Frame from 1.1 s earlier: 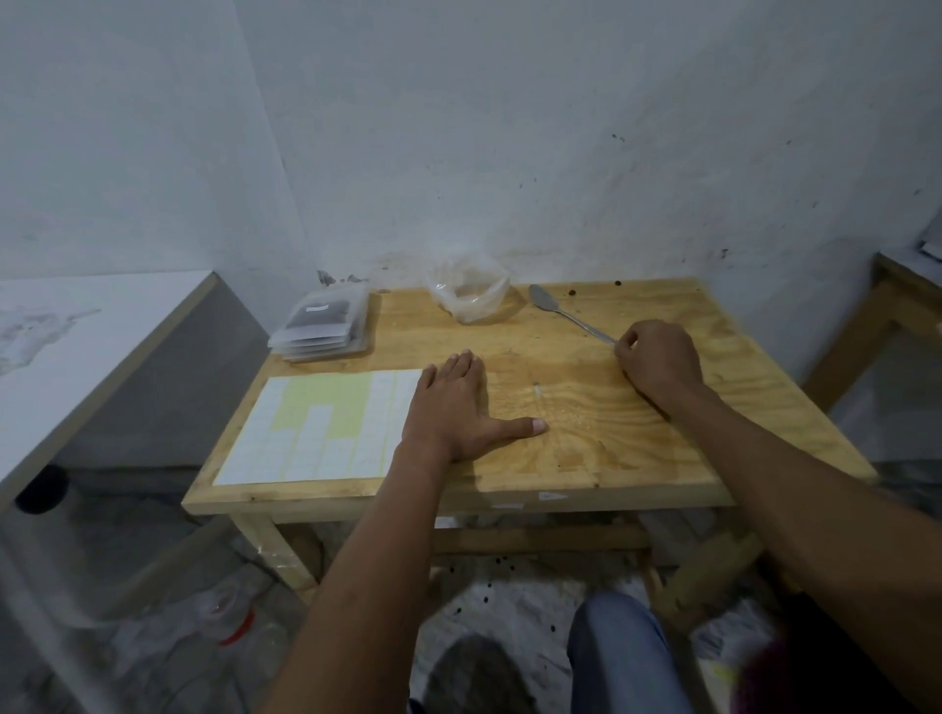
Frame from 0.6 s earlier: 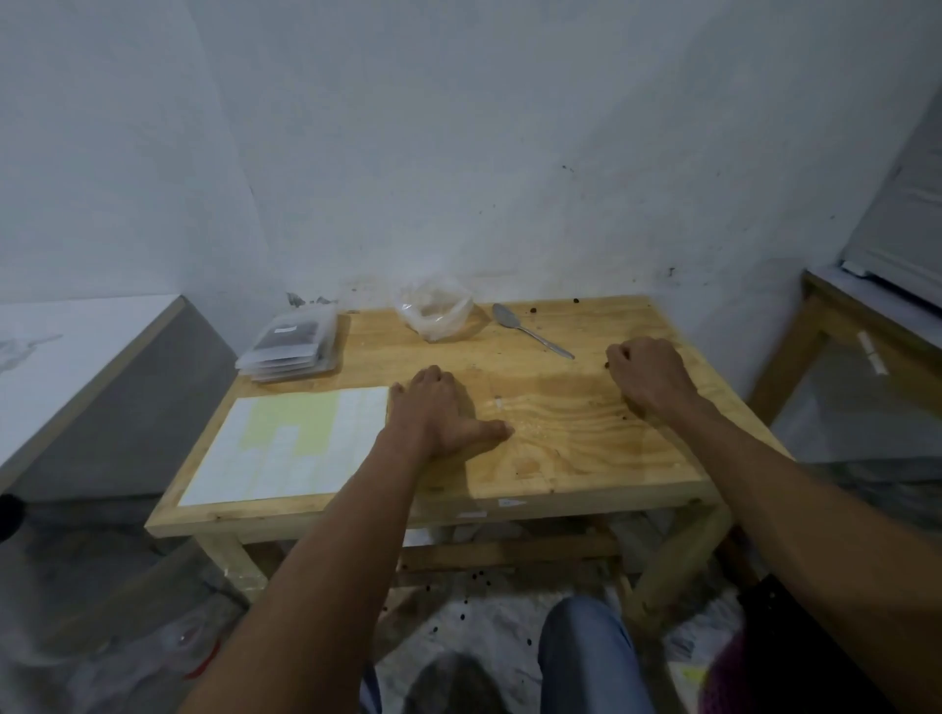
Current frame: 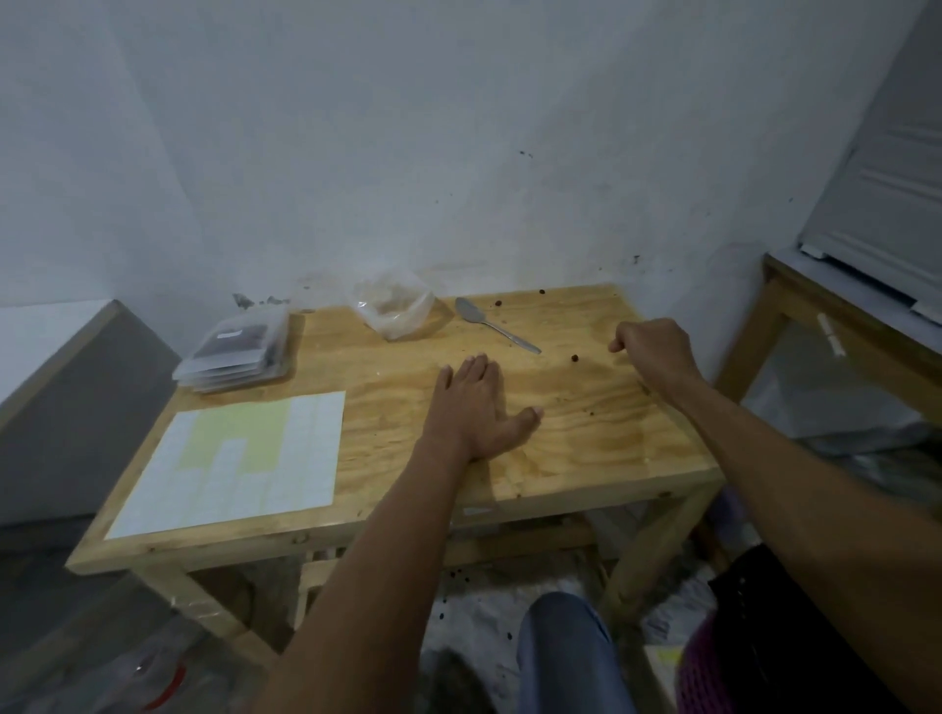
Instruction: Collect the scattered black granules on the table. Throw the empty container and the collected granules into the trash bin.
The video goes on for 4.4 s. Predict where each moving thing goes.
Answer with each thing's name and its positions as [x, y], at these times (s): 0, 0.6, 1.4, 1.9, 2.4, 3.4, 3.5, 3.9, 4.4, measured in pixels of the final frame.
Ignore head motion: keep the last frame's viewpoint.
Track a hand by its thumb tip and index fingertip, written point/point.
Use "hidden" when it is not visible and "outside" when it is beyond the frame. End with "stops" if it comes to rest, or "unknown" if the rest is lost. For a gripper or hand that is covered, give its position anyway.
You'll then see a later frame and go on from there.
clear plastic container: [393, 305] [393, 305] [393, 305] [393, 305] [393, 305] [393, 305] [393, 305] [393, 305] [411, 288]
black granules: [575, 358] [568, 340] [558, 318] hidden hidden hidden hidden [530, 287] hidden
left hand: [538, 407]/[491, 358] [538, 406]/[491, 358] [516, 356]/[465, 308] [510, 352]/[456, 314] [510, 351]/[456, 314] [510, 348]/[457, 313] [512, 349]/[458, 316] [443, 300]/[432, 298] [381, 304]/[378, 278]
right hand: [623, 339]/[614, 353] [566, 354]/[576, 357] [548, 301]/[544, 299] [487, 297]/[503, 304] [540, 279]/[527, 276] [544, 281]/[554, 295] [546, 281]/[549, 302] [528, 284]/[520, 274] [492, 292]/[490, 302]

